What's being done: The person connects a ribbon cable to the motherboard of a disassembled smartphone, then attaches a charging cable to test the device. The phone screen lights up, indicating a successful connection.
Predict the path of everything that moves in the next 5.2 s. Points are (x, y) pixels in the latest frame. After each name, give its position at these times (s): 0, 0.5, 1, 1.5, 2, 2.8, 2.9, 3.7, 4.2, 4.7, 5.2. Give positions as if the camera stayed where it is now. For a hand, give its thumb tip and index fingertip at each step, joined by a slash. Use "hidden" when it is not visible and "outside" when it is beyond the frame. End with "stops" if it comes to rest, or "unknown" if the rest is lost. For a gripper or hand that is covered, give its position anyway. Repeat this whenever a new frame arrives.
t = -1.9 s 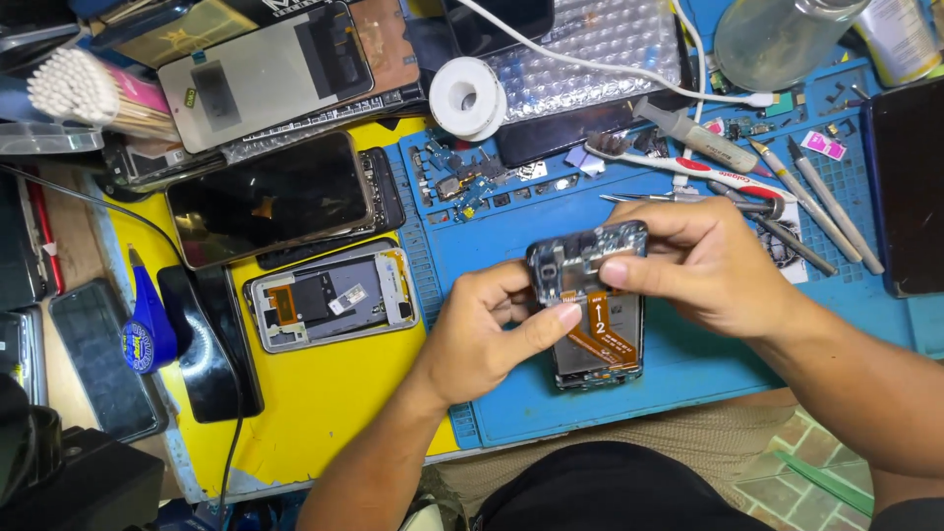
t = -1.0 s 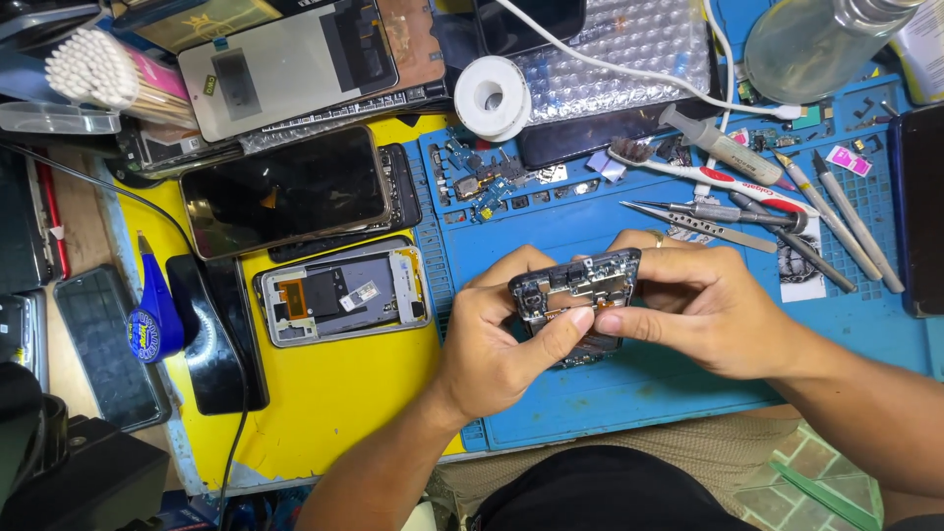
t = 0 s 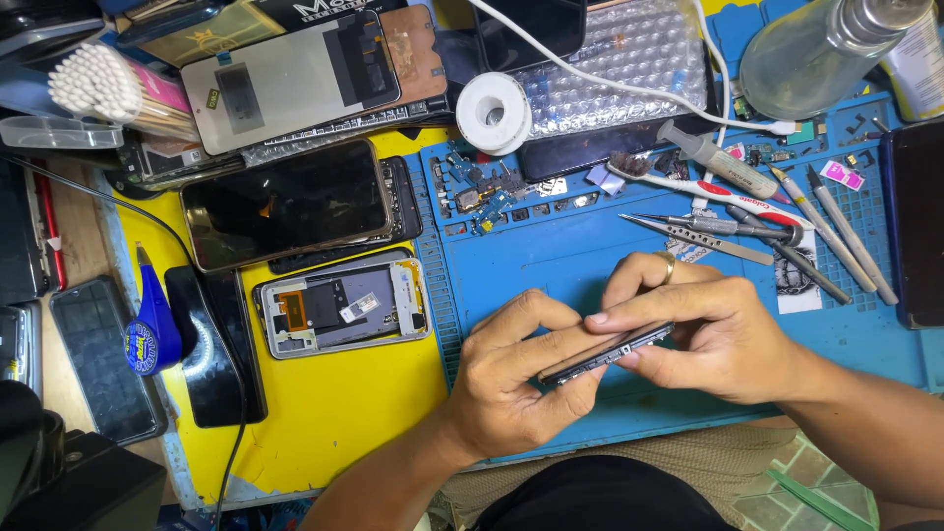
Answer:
disassembled smartphone: (606, 354) (609, 359) (496, 264) (512, 252) (548, 260) (553, 295) (525, 334) (572, 312) (569, 309) (569, 311) (559, 305)
white charging cable: (619, 86) (619, 86) (619, 86) (619, 86) (619, 86) (619, 86) (619, 86) (629, 55) (591, 56) (590, 59) (576, 56)
left hand: (600, 352)/(614, 328) (603, 359)/(617, 338) (471, 245)/(481, 228) (469, 245)/(481, 272) (431, 294)/(323, 157) (566, 355)/(577, 239) (504, 343)/(581, 279) (605, 351)/(597, 284) (601, 350)/(594, 286) (601, 349)/(595, 288) (592, 338)/(578, 282)
right hand: (614, 361)/(593, 320) (614, 359)/(595, 326) (591, 318)/(555, 288) (600, 317)/(558, 266) (626, 296)/(585, 247) (760, 146)/(739, 121) (791, 127)/(751, 98) (676, 293)/(677, 271) (647, 286)/(652, 264) (645, 285)/(653, 261) (633, 264)/(636, 231)

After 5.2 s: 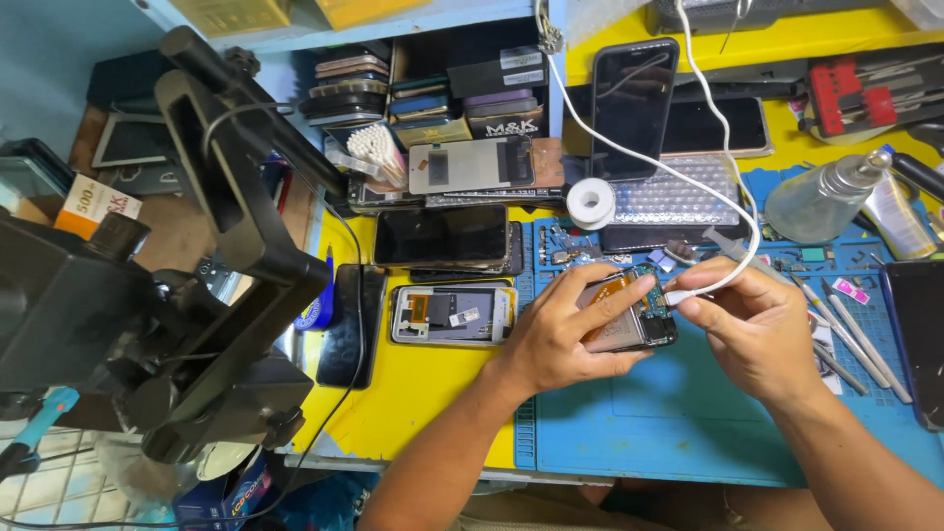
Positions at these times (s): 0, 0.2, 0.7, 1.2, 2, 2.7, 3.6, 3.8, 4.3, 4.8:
disassembled smartphone: (625, 311) (628, 311) (612, 303) (612, 297) (619, 307) (620, 307) (572, 309) (571, 306) (578, 309) (581, 306)
white charging cable: (656, 162) (658, 162) (633, 159) (625, 159) (640, 166) (640, 161) (620, 158) (616, 158) stops
left hand: (645, 351)/(643, 286) (645, 351)/(641, 284) (638, 346)/(628, 269) (633, 341)/(626, 269) (640, 347)/(637, 281) (637, 347)/(640, 272) (544, 272)/(625, 273) (541, 266)/(624, 265) (560, 268)/(634, 270) (560, 264)/(632, 269)
right hand: (681, 306)/(685, 284) (695, 296)/(689, 272) (695, 260)/(674, 240) (678, 257)/(669, 243) (681, 278)/(674, 256) (724, 262)/(695, 249) (749, 234)/(687, 257) (743, 230)/(681, 253) (720, 231)/(671, 252) (708, 240)/(687, 286)

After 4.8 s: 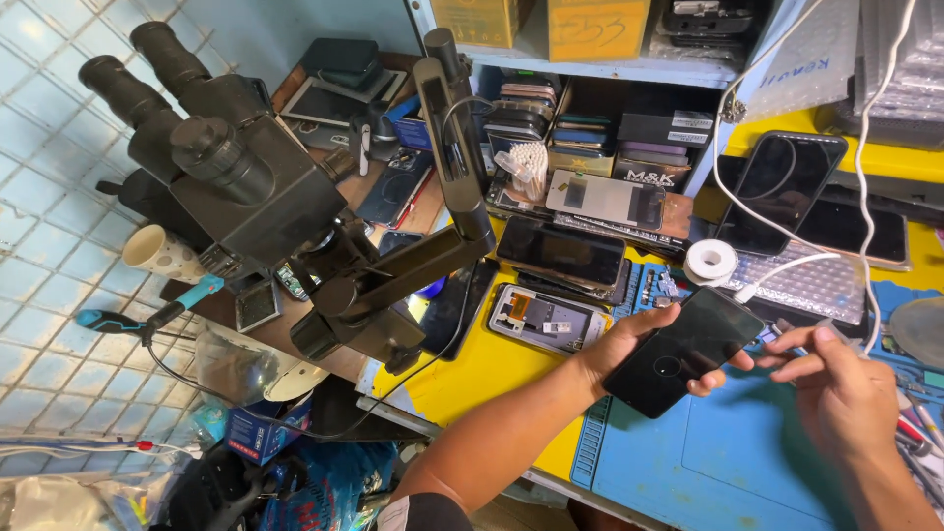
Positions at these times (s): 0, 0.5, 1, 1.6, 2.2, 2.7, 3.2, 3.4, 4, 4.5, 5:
white charging cable: (774, 226) (784, 224) (774, 215) (772, 223) (772, 224) (773, 224) (768, 223) (774, 221) (763, 214) (753, 221) (761, 228)
right hand: (818, 336)/(782, 374) (790, 360)/(802, 371) (786, 360)/(790, 363) (786, 354)/(776, 317) (792, 348)/(770, 328) (796, 301)/(793, 276) (845, 305)/(796, 349) (852, 312)/(776, 297) (875, 312)/(785, 303) (864, 357)/(818, 389) (777, 381)/(740, 367)

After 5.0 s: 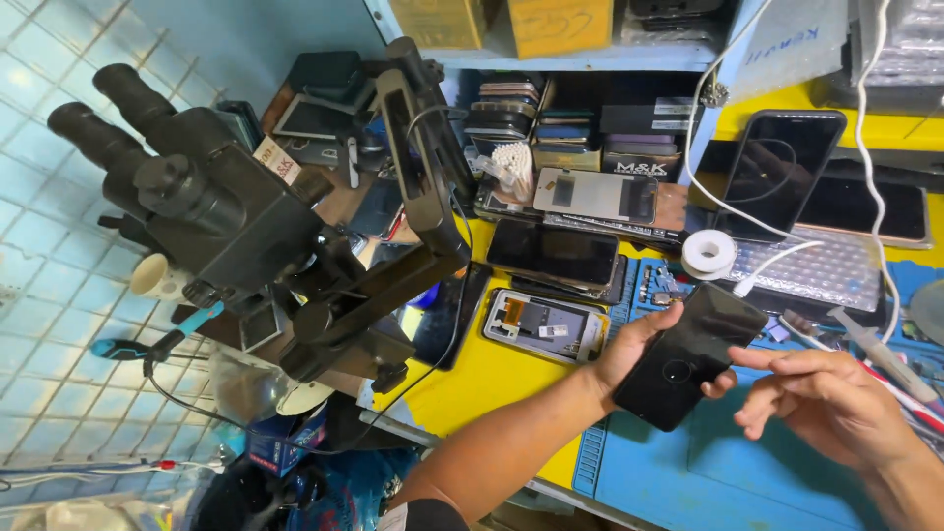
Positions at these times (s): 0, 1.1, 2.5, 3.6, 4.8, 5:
disassembled smartphone: (689, 355) (683, 350) (680, 347) (672, 332) (690, 347) (691, 348)
white charging cable: (760, 223) (749, 216) (753, 216) (748, 191) (769, 198) (770, 199)
left hand: (681, 306)/(742, 335) (673, 301)/(749, 327) (666, 297)/(743, 317) (644, 283)/(722, 306) (668, 299)/(752, 328) (669, 301)/(749, 329)
right hand: (788, 383)/(748, 369) (831, 382)/(824, 389) (840, 343)/(815, 340) (819, 342)/(785, 338) (739, 183)/(844, 157) (740, 188)/(842, 162)

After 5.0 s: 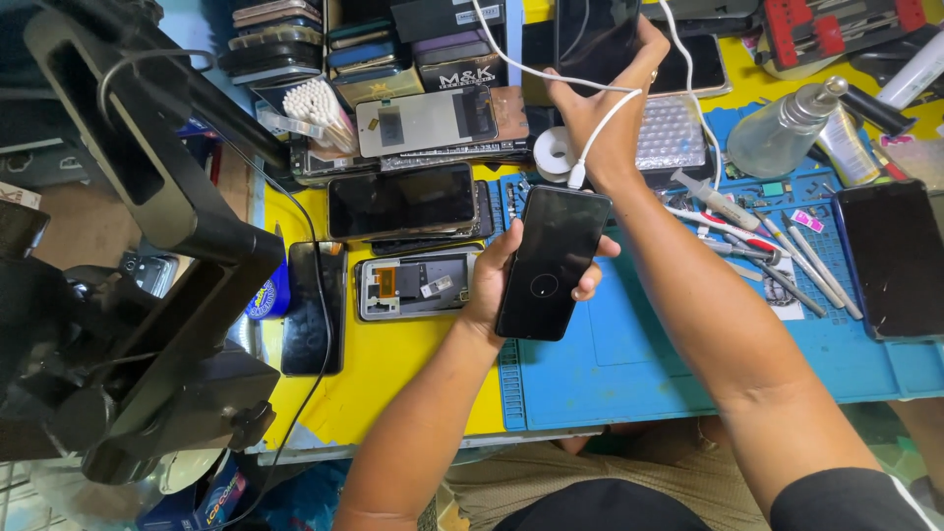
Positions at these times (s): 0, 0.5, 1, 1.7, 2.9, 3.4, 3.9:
white charging cable: (577, 81) (593, 92) stops
right hand: (552, 76)/(632, 23) (599, 117)/(675, 35) (687, 135)/(686, 130) (678, 141)/(676, 139) stops

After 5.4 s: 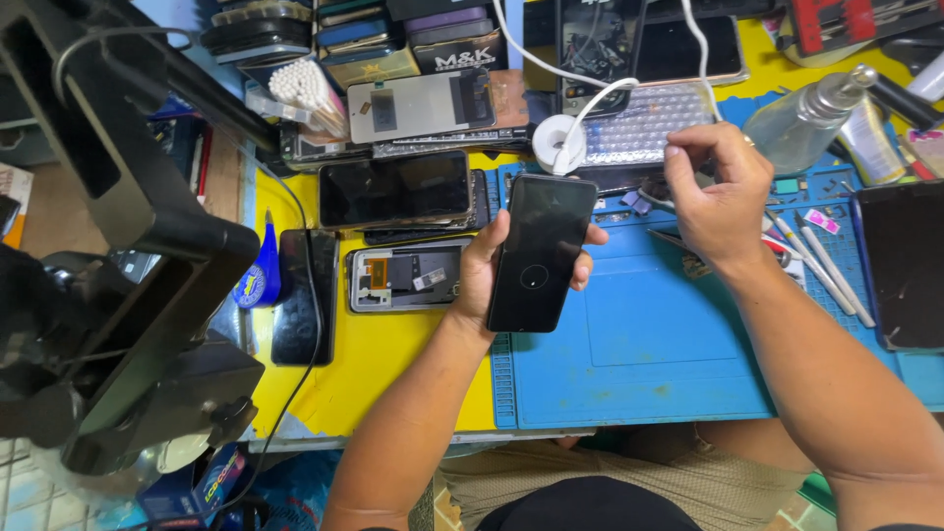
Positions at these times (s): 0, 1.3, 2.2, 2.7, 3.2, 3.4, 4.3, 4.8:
left hand: (499, 211)/(582, 220) (494, 206)/(579, 216) (504, 205)/(585, 200) (509, 206)/(588, 206) (496, 213)/(589, 222) (496, 215)/(585, 222) (490, 211)/(579, 218) (483, 207)/(576, 214)
right hand: (674, 142)/(673, 137) (669, 143)/(663, 135) (664, 146)/(661, 138) (667, 146)/(665, 141) (671, 155)/(666, 148) (672, 155)/(668, 148) (671, 151)/(668, 143) (710, 128)/(707, 122)

